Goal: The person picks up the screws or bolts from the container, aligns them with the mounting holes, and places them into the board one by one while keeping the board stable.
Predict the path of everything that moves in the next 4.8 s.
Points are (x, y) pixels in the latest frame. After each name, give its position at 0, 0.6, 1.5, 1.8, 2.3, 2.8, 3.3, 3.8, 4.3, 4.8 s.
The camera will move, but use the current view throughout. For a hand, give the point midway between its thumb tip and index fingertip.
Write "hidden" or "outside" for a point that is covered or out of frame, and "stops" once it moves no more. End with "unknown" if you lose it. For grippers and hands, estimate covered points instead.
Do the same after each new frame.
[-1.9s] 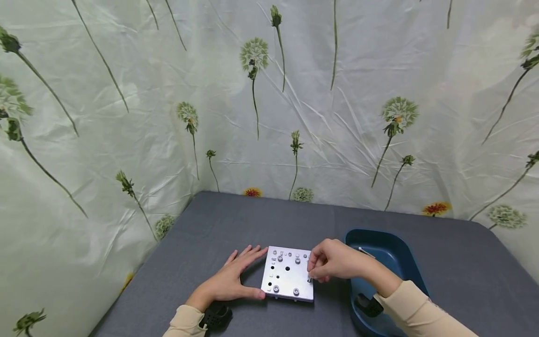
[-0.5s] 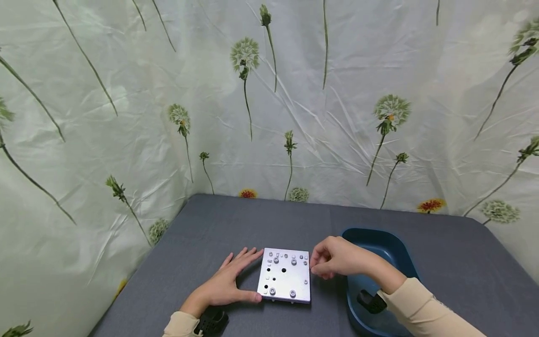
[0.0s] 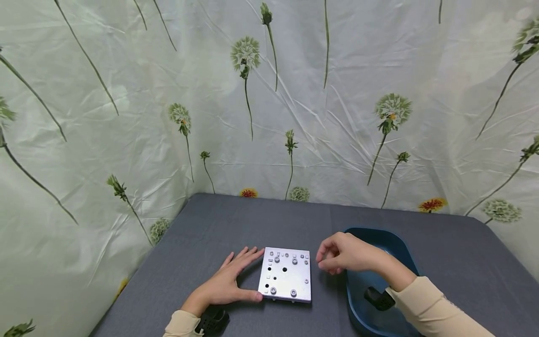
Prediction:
long silver bolt: (362, 251) (362, 251) (362, 251) (362, 251) (360, 251) (361, 252) (363, 255) (366, 256) (367, 262) (361, 259)
right hand: (317, 268) (333, 259) (357, 249) (359, 247) (358, 252) (356, 255) (361, 250) (369, 253) (370, 262) (366, 262)

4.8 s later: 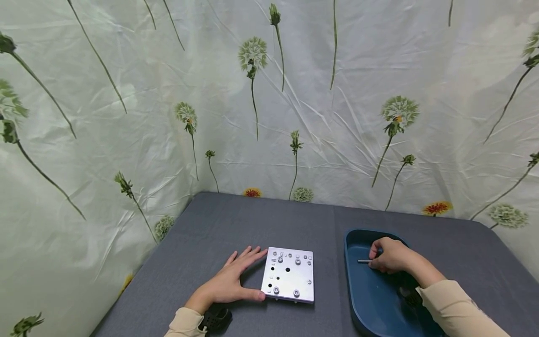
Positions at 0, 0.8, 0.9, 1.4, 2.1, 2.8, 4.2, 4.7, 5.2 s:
long silver bolt: (365, 261) (362, 259) (362, 259) (359, 254) (352, 246) (327, 242) (295, 260) (291, 263) (290, 263)
right hand: (370, 264) (369, 265) (369, 264) (364, 255) (353, 243) (329, 238) (294, 254) (289, 257) (286, 258)

